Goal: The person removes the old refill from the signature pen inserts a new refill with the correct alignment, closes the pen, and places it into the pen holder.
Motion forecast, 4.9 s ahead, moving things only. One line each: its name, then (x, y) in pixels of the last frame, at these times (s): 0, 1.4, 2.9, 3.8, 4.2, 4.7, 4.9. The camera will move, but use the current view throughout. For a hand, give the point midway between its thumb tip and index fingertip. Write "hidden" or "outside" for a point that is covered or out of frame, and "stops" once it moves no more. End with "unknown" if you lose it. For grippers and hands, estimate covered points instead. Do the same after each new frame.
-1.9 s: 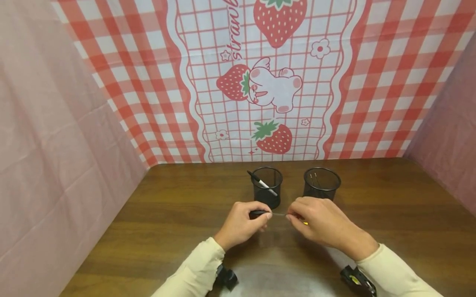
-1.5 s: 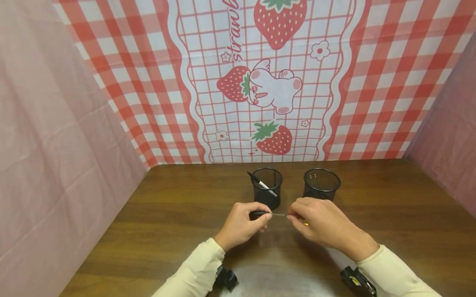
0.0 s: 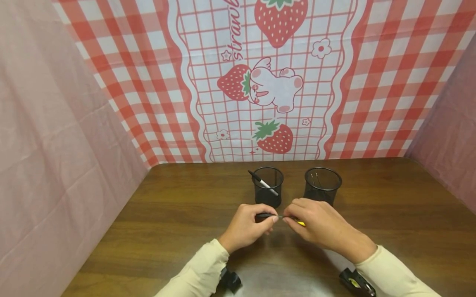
thin pen refill: (280, 217) (280, 215) (282, 213) (285, 209) (288, 207) stops
right hand: (289, 219) (291, 218) (296, 213) (299, 207) stops

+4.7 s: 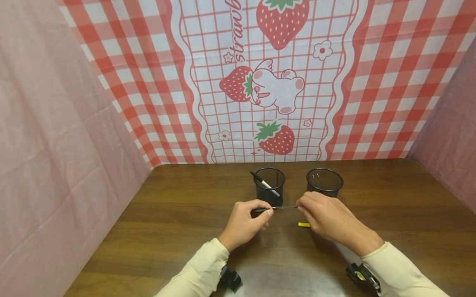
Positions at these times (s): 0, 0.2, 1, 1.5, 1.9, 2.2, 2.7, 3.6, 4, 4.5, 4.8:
thin pen refill: (290, 207) (291, 207) (293, 210) (296, 210) (299, 214) (300, 215) (301, 215) (296, 223) stops
right hand: (301, 208) (302, 209) (302, 211) (305, 213) (308, 214) (310, 215) (311, 215) (310, 213) (309, 209) (311, 204) (313, 202)

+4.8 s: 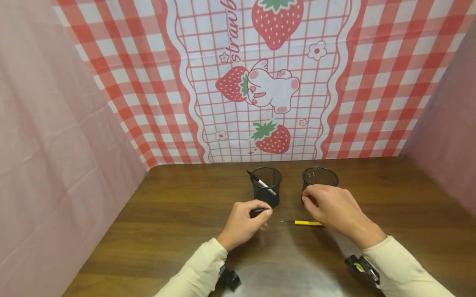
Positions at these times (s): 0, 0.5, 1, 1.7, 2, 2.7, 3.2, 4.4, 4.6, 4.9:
right hand: (309, 200) (307, 192) (313, 181) (311, 177) (308, 179) (305, 184) (309, 185) stops

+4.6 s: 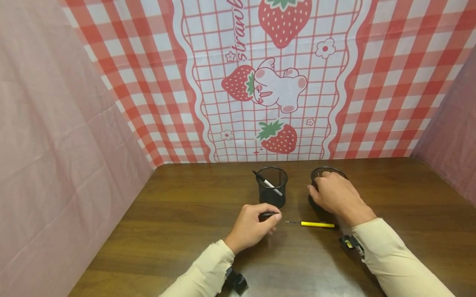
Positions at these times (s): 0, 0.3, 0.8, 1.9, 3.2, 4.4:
black mesh pen holder: (320, 189) (320, 189) (320, 189) (320, 189) (328, 184) (327, 199)

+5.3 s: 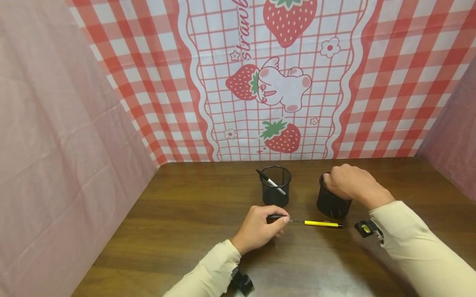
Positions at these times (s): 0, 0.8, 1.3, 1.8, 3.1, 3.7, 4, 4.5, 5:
thin pen refill: hidden hidden hidden hidden (337, 176) (341, 170) (331, 170) (319, 175) (309, 185)
right hand: (333, 181) (336, 186) (335, 187) (333, 182) (337, 168) (342, 163) (332, 167) (320, 181) (309, 186)

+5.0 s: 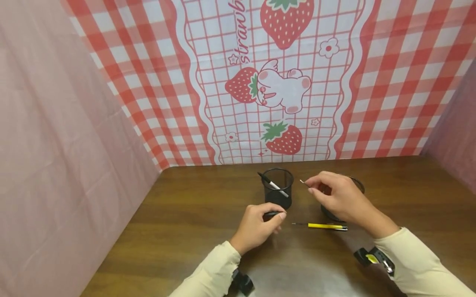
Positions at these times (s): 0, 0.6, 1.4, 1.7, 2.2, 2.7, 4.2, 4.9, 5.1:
thin pen refill: (310, 186) (301, 199) (294, 213) (295, 215) (291, 215) (290, 214) stops
right hand: (311, 188) (304, 201) (298, 214) (299, 215) (297, 217) (296, 214) (298, 217) stops

